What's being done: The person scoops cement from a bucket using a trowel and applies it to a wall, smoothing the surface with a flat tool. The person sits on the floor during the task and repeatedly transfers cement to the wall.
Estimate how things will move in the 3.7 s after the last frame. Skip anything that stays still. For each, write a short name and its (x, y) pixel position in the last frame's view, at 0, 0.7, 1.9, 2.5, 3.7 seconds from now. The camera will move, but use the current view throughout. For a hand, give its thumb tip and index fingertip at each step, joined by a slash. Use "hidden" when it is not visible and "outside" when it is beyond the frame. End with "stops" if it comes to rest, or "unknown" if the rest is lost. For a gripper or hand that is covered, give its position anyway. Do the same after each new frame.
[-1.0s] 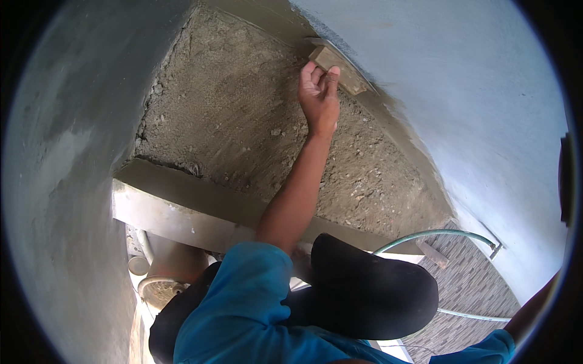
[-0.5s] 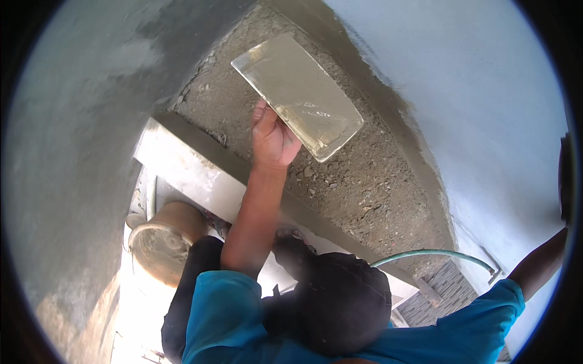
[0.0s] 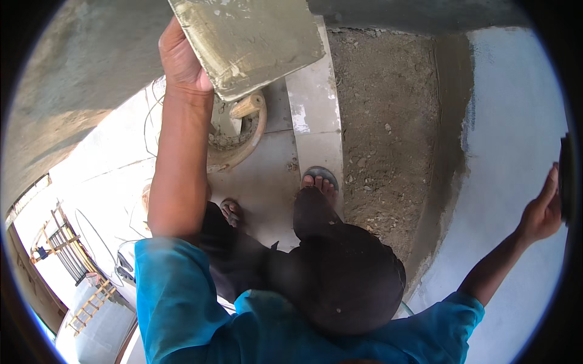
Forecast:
rectangular plastering float: (248, 36) hidden hidden hidden (92, 136)
cement trowel with wooden handle: (233, 115) (193, 131) (193, 135) (194, 137) (161, 129)
left hand: (170, 27)/outside (107, 96)/(120, 77) (87, 120)/(86, 116) (79, 122)/(78, 115) (81, 142)/(77, 122)
right hand: (552, 178)/(556, 168) (242, 113)/(238, 106) (241, 121)/(240, 103) (249, 127)/(249, 107) (257, 131)/(236, 118)

